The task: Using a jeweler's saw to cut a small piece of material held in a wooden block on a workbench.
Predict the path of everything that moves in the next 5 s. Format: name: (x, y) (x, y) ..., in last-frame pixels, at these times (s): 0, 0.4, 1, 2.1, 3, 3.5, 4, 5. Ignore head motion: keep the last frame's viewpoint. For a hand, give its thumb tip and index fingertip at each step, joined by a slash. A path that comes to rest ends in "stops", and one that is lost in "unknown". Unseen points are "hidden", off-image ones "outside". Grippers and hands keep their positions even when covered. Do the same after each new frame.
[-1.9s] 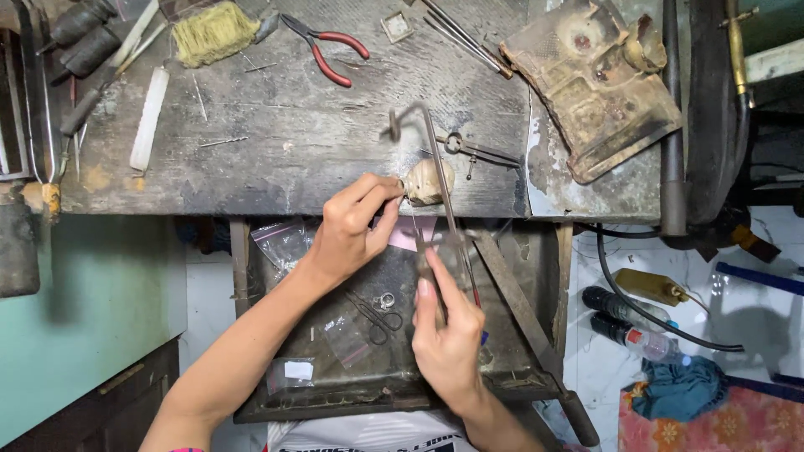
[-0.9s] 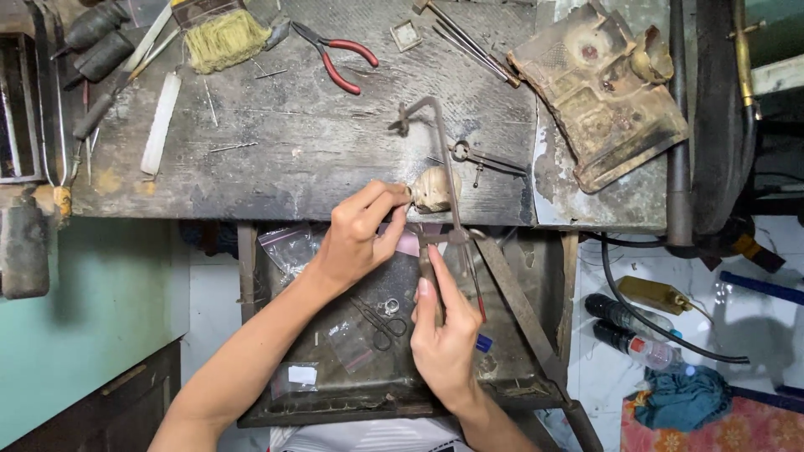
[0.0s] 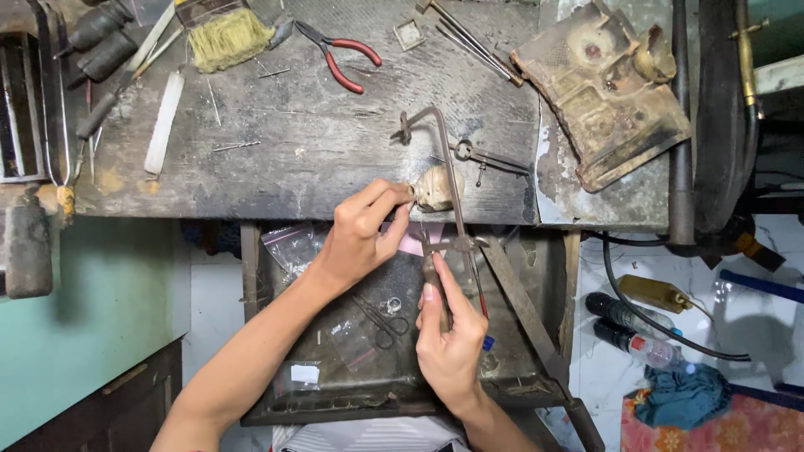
jeweler's saw: (457, 208) (457, 205) (459, 199) (458, 225) (455, 237) (461, 240) (460, 218) (453, 204)
right hand: (431, 291)/(435, 257) (426, 291)/(434, 256) (430, 286)/(438, 249) (427, 314)/(437, 277) (421, 322)/(433, 287) (427, 324)/(440, 292) (430, 303)/(438, 267) (427, 289)/(434, 256)

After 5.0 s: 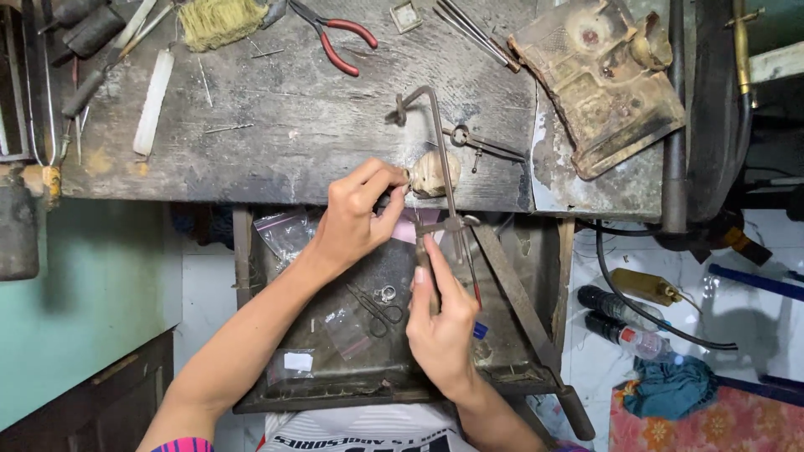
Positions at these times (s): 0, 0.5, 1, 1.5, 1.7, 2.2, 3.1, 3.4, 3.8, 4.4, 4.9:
jeweler's saw: (448, 188) (451, 223) (452, 204) (454, 210) (447, 225) (451, 200) (451, 200) (462, 219) (503, 180) (484, 186) (486, 183)
left hand: (399, 185)/(402, 187) (398, 186)/(402, 186) (399, 184)/(403, 186) (400, 184)/(402, 186) (398, 184)/(402, 186) (399, 185)/(401, 187) (399, 184)/(401, 186) (399, 185)/(403, 189) (408, 186)/(407, 184) (410, 194)/(413, 172) (408, 195)/(410, 164)
right hand: (422, 274)/(429, 241) (423, 311)/(431, 276) (420, 291)/(428, 255) (423, 296)/(430, 260) (416, 310)/(424, 275) (422, 286)/(429, 250) (422, 291)/(429, 256) (438, 310)/(445, 273) (482, 258)/(496, 237) (473, 258)/(483, 242) (473, 254)/(483, 238)

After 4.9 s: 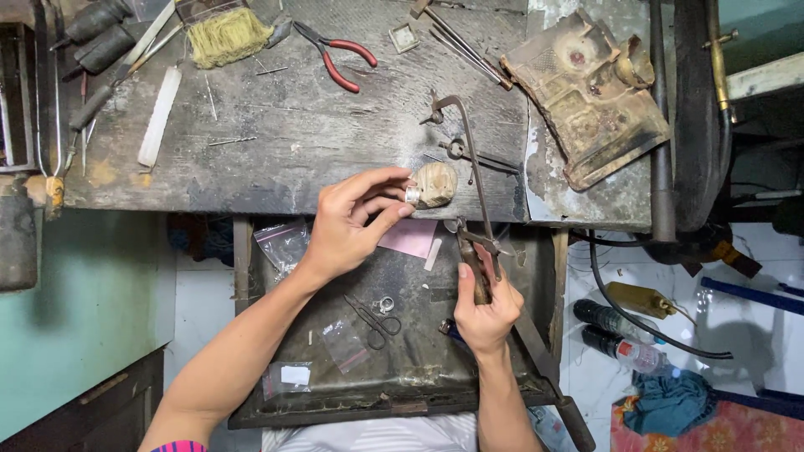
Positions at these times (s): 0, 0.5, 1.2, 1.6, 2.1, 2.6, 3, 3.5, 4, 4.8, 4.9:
jeweler's saw: (481, 195) (486, 195) (490, 195) (491, 194) (492, 193) stops
left hand: (406, 205)/(408, 175) (409, 207)/(402, 158) (410, 210)/(401, 159) (411, 209)/(407, 167) (410, 204)/(409, 173) (415, 211)/(398, 208) (410, 205)/(408, 205) (411, 205)/(406, 208) (409, 208)/(401, 180) (407, 201)/(409, 182) (406, 201)/(408, 182)

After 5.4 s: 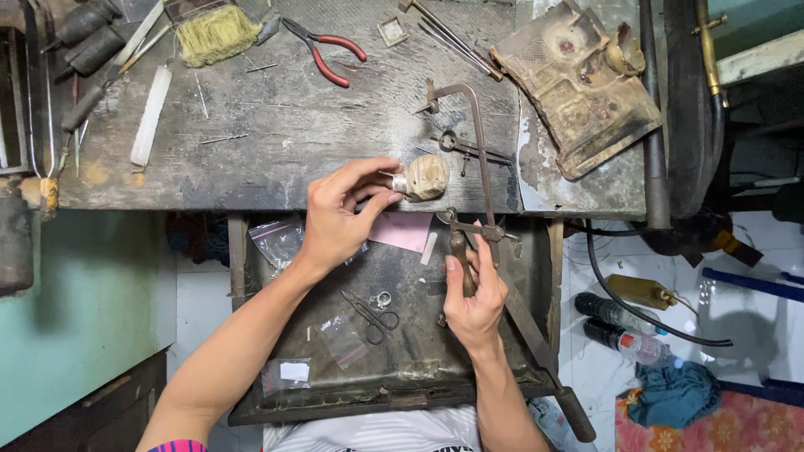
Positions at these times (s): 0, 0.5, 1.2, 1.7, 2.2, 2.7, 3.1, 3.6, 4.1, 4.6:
jeweler's saw: (487, 187) (484, 189) (459, 200) (442, 195) (422, 193) (410, 190) (409, 192) (407, 189) stops
left hand: (397, 191)/(395, 161) (396, 191)/(389, 149) (405, 192)/(405, 177) (401, 184)/(400, 173) (392, 181)/(389, 181) (389, 180)/(386, 185) (386, 178)/(388, 182) (385, 180)/(385, 183) stops
right hand: (457, 262)/(478, 236) (457, 262)/(478, 236) (432, 278)/(439, 254) (420, 269)/(432, 245) (421, 264)/(424, 245) (419, 259)/(418, 244) (418, 258)/(418, 243) (417, 257)/(417, 238) (416, 252)/(414, 239) (416, 251)/(413, 231)

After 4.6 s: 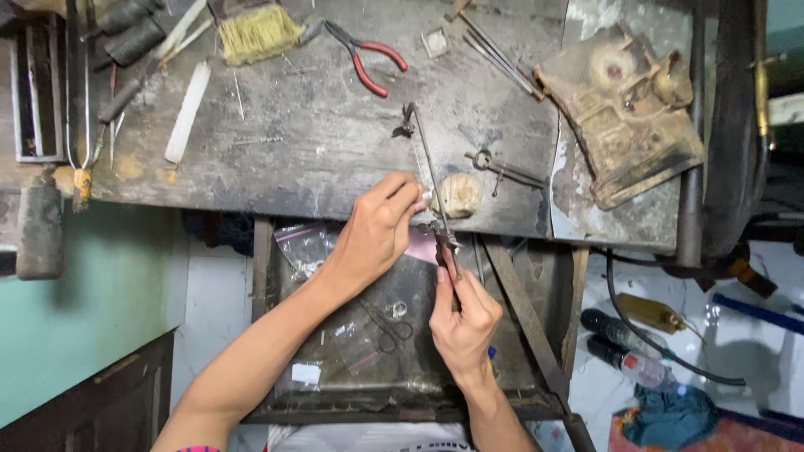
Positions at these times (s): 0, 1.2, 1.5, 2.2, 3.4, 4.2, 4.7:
jeweler's saw: (440, 205) (443, 214) (442, 216) (449, 223) (472, 227) (489, 215) (491, 216)
left hand: (416, 198)/(417, 207) (420, 198)/(418, 207) (421, 198)/(414, 210) (416, 198)/(418, 205) (418, 197)/(414, 208) (421, 203)/(423, 191) (426, 207)/(420, 202)
right hand: (444, 273)/(443, 252) (445, 281)/(445, 279) (445, 282)/(443, 270) (451, 295)/(448, 276) (458, 305)/(463, 290) (477, 280)/(480, 262) (476, 276)/(481, 261)

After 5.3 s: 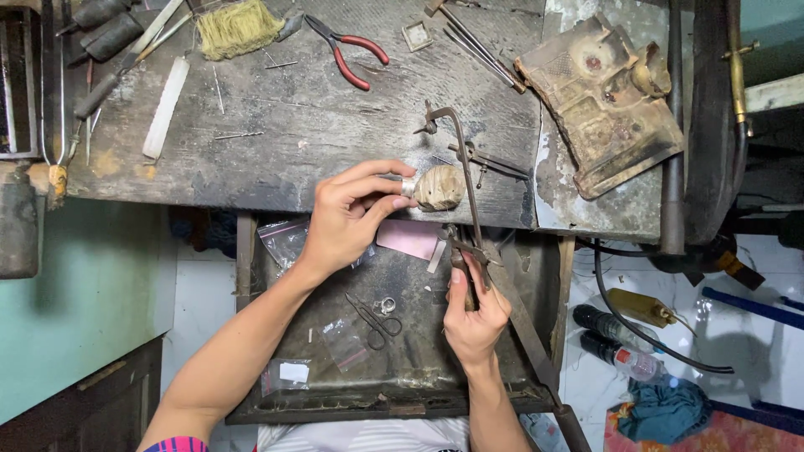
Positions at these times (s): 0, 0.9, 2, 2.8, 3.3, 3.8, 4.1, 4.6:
left hand: (411, 196)/(410, 194) (410, 206)/(409, 178) (408, 201)/(403, 158) (408, 203)/(397, 148) (410, 202)/(397, 147) (407, 202)/(394, 145) (404, 196)/(401, 160) (400, 189)/(412, 182)

